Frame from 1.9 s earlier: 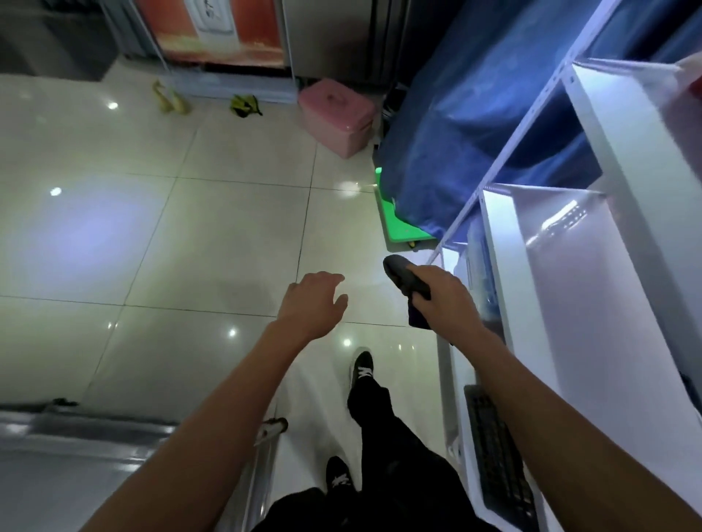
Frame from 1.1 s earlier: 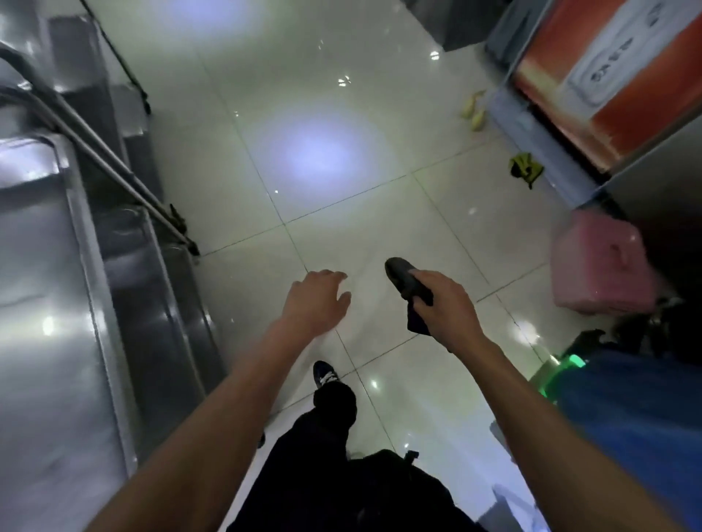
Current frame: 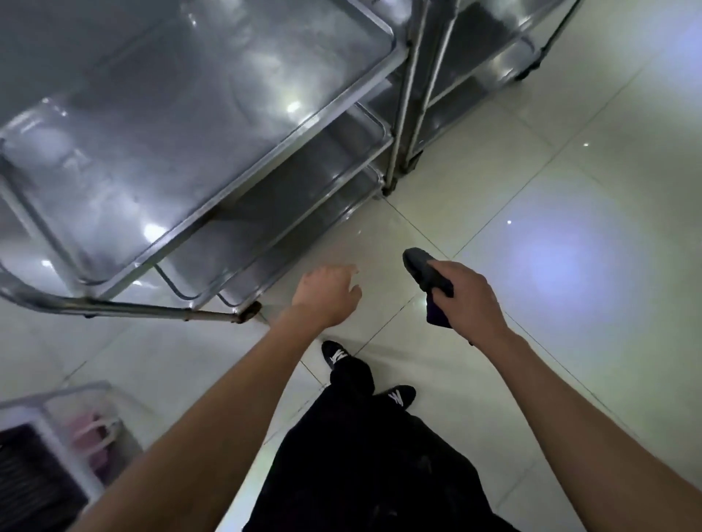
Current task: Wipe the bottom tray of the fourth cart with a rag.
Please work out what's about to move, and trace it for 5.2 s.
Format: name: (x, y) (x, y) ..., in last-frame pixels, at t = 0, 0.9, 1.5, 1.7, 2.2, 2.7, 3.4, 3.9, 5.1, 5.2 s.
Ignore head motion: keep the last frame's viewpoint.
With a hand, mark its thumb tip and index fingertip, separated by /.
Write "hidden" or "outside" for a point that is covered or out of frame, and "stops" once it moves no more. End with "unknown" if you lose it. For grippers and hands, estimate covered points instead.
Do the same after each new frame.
dark gray and purple rag: (429, 279) (327, 295) (274, 313) (273, 300) (253, 274) (250, 275) (233, 289) (284, 244) (262, 250) (251, 257)
left hand: (358, 285)/(356, 267) (297, 334)/(289, 327) (242, 345)/(240, 338) (251, 332)/(249, 325) (252, 302)/(245, 296) (249, 313)/(246, 310) (250, 317)/(243, 311) (285, 276)/(278, 267) (259, 286)/(252, 283) (255, 290)/(251, 288)
right hand: (439, 291)/(429, 263) (334, 300)/(321, 287) (277, 316)/(268, 306) (275, 302)/(266, 294) (254, 278)/(247, 267) (253, 280)/(246, 271) (238, 293)/(227, 287) (290, 248)/(281, 241) (262, 256)/(253, 246) (252, 263)/(242, 254)

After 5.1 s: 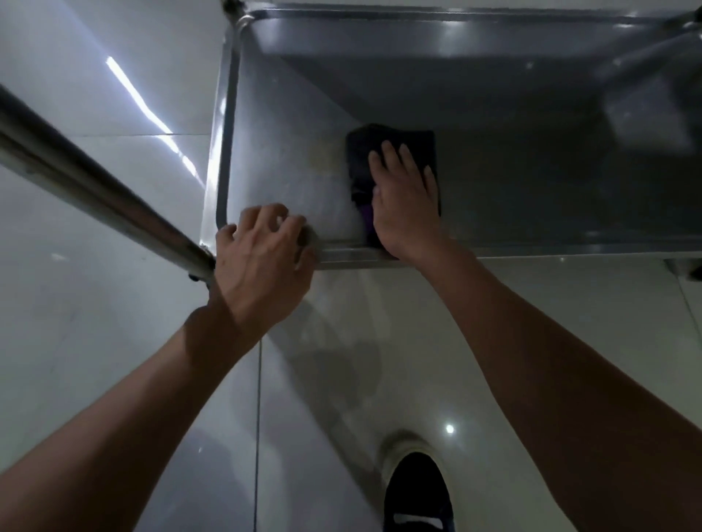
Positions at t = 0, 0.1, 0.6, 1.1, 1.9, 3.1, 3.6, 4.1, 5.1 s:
dark gray and purple rag: (388, 173) (353, 167) (221, 157) (385, 143) (518, 148) (364, 130) (458, 182) (410, 204) (504, 207)
left hand: (313, 247)/(304, 228) (297, 246)/(289, 237) (245, 257)/(244, 255) (345, 219)/(338, 188) (424, 222)/(424, 198) (301, 223)/(294, 198) (414, 253)/(411, 246) (359, 264)/(363, 252) (465, 255)/(455, 247)
right hand: (379, 186)/(376, 148) (343, 183)/(338, 144) (223, 171)/(202, 141) (381, 148)/(373, 118) (511, 154)/(509, 124) (363, 139)/(349, 112) (459, 197)/(445, 164) (410, 222)/(399, 188) (511, 227)/(501, 191)

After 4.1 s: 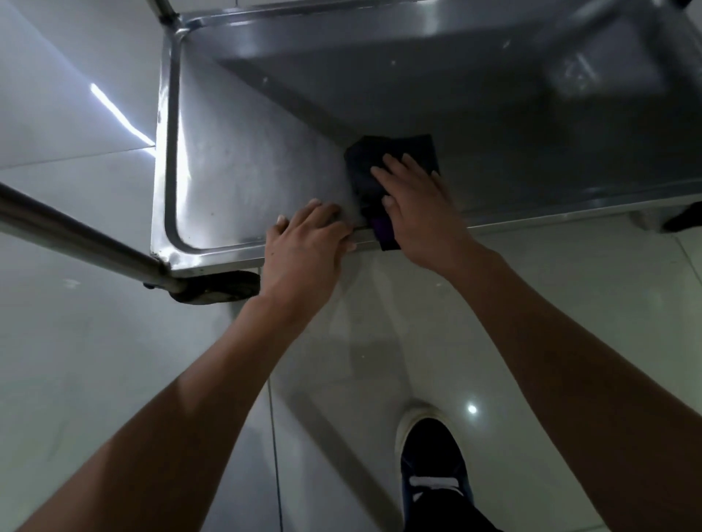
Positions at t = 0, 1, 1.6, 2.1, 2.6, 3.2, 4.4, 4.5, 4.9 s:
dark gray and purple rag: (388, 177) (480, 168) (679, 147) (586, 140) (333, 142) (422, 115) (564, 128) (527, 138) (416, 178)
left hand: (346, 239)/(349, 229) (446, 217)/(437, 212) (540, 208)/(538, 200) (468, 203)/(472, 179) (298, 211)/(297, 201) (386, 187)/(380, 174) (473, 191)/(471, 176) (443, 203)/(440, 190) (389, 246)/(384, 220)
right hand: (390, 193)/(376, 162) (489, 186)/(475, 153) (684, 163)/(679, 134) (586, 152)/(578, 121) (338, 160)/(318, 126) (426, 124)/(415, 97) (562, 140)/(557, 109) (526, 151)/(517, 119) (426, 197)/(409, 165)

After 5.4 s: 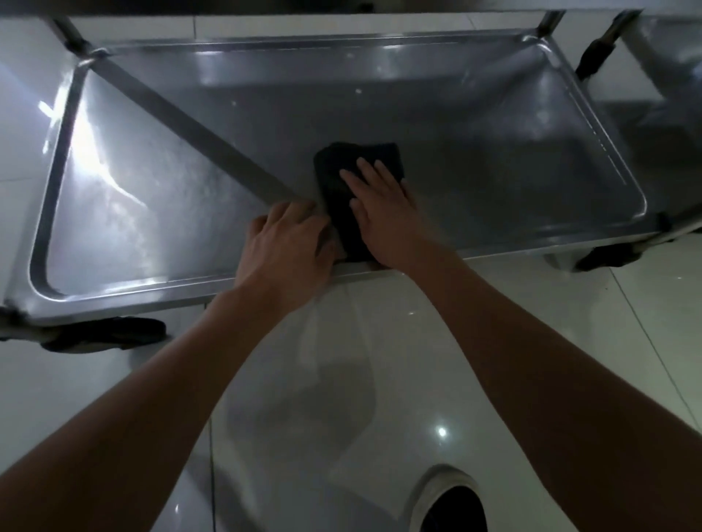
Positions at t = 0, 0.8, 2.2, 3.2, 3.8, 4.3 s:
dark gray and purple rag: (354, 185) (397, 133) (448, 158) (628, 165) (567, 188) (397, 205)
left hand: (329, 238)/(326, 224) (375, 201)/(369, 190) (407, 210)/(397, 207) (497, 218)/(492, 208) (464, 217)/(460, 196) (334, 241)/(330, 223)
right hand: (357, 199)/(346, 169) (401, 138)/(390, 116) (451, 171)/(437, 144) (641, 176)/(630, 151) (573, 204)/(563, 176) (399, 228)/(389, 191)

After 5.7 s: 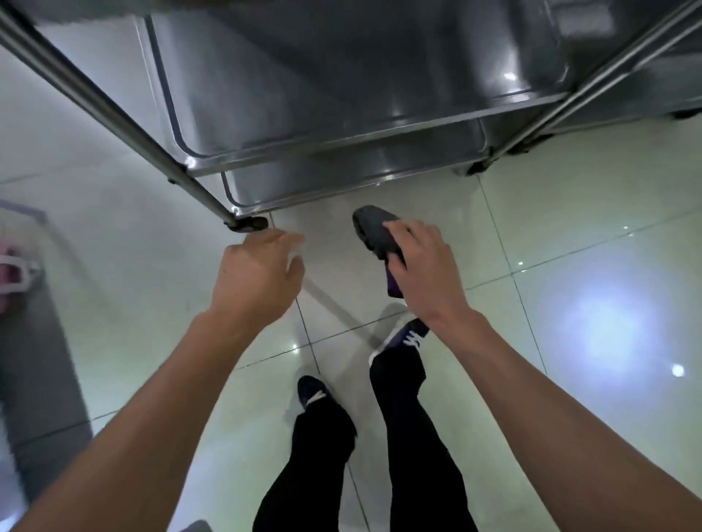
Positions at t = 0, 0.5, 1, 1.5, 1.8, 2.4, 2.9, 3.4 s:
dark gray and purple rag: (381, 238) (627, 207) hidden outside outside outside outside outside
left hand: (294, 253)/(302, 234) (425, 234)/(425, 176) outside outside outside outside outside outside
right hand: (395, 252)/(389, 225) (654, 241)/(653, 172) unknown

